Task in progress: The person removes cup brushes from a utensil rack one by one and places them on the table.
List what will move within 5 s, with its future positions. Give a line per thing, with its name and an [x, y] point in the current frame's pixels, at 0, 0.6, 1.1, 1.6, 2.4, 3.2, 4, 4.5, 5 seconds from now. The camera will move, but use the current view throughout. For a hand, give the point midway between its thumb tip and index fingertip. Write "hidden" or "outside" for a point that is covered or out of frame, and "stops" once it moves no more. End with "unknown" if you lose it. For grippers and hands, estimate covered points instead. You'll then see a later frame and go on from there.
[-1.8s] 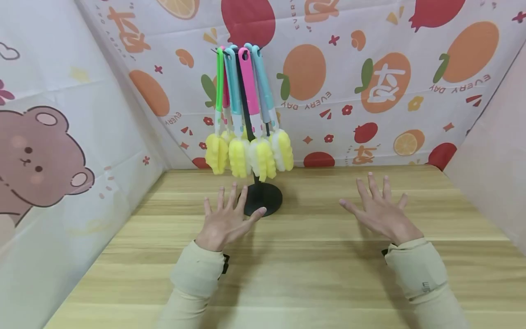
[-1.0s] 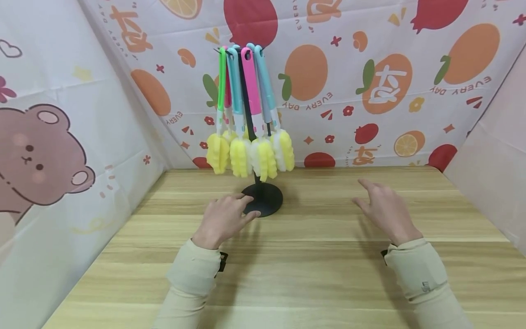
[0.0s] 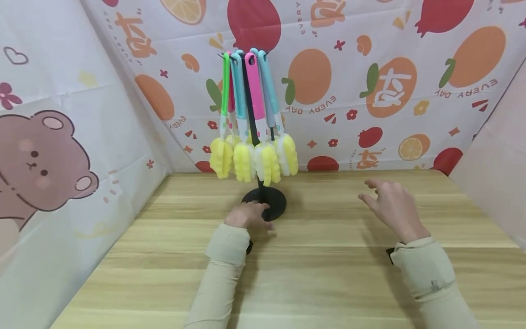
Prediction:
left hand: [257, 218] [255, 228] [256, 228] [256, 229] [256, 229] [255, 228] [262, 223] unknown
right hand: [350, 191] [349, 191] [352, 193] [323, 193] [312, 172] [304, 158] [291, 151] [279, 141] [275, 134]

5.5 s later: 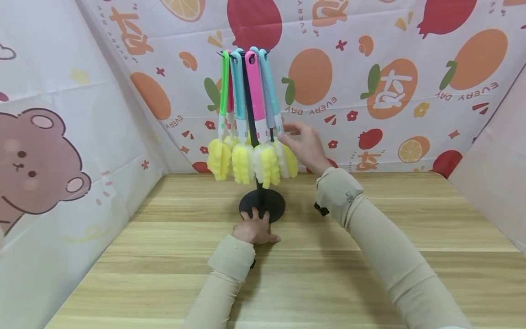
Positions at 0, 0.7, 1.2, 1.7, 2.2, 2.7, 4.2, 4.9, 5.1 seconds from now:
teal-handled sponge cup brush: [278, 120] [280, 120] [285, 121] [289, 130] [293, 137] [298, 143] [301, 165] [298, 176] [298, 178]
right hand: [265, 131] [266, 129] [271, 130] [275, 140] [278, 147] [283, 153] [287, 177] [285, 187] [285, 189]

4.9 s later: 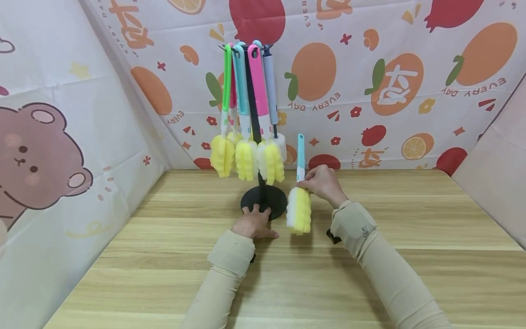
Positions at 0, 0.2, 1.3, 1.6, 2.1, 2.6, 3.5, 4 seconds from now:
teal-handled sponge cup brush: [301, 174] [300, 176] [293, 193] [292, 196] [292, 200] stops
right hand: [287, 184] [287, 186] [281, 204] [281, 207] [281, 209] [280, 212] [281, 209] [281, 199]

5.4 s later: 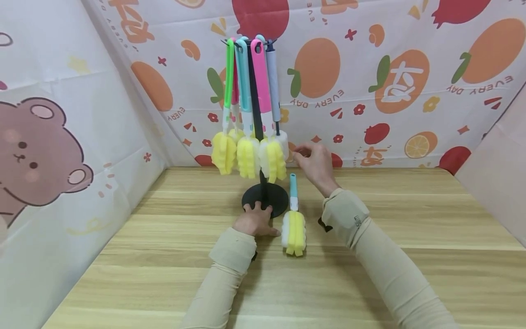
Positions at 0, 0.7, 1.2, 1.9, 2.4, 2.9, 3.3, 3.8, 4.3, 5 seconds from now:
pink-handled sponge cup brush: [266, 117] [266, 117] [266, 117] [266, 117] [266, 118] [266, 117] [268, 116] [269, 116] [276, 119] [291, 126]
right hand: [280, 151] [277, 133] [264, 131] [255, 131] [252, 130] [251, 131] [253, 129] [254, 129] [260, 131] [273, 140]

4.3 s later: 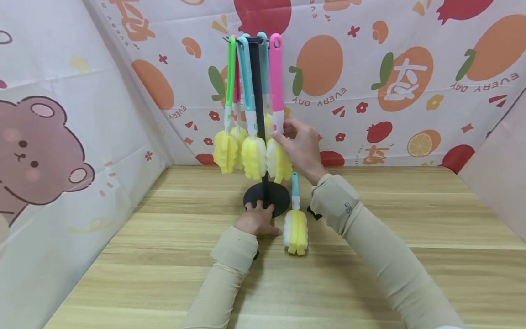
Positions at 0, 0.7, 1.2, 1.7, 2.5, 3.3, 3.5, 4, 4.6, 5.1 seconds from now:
pink-handled sponge cup brush: [278, 117] [293, 125] [298, 128] [301, 133] [305, 144] [307, 154] [309, 157] [311, 164] [313, 170] [313, 175]
right hand: [262, 129] [275, 138] [279, 143] [282, 148] [288, 159] [292, 166] [293, 169] [297, 176] [299, 183] [300, 188]

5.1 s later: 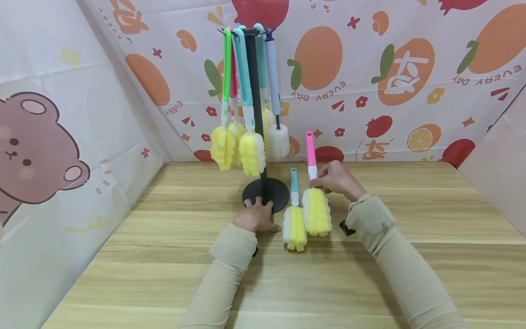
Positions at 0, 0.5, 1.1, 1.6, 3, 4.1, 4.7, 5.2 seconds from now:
pink-handled sponge cup brush: [312, 172] [314, 177] [315, 182] [315, 185] [317, 189] [313, 196] [311, 199] [306, 199]
right hand: [299, 185] [300, 189] [302, 195] [303, 198] [304, 202] [300, 208] stops

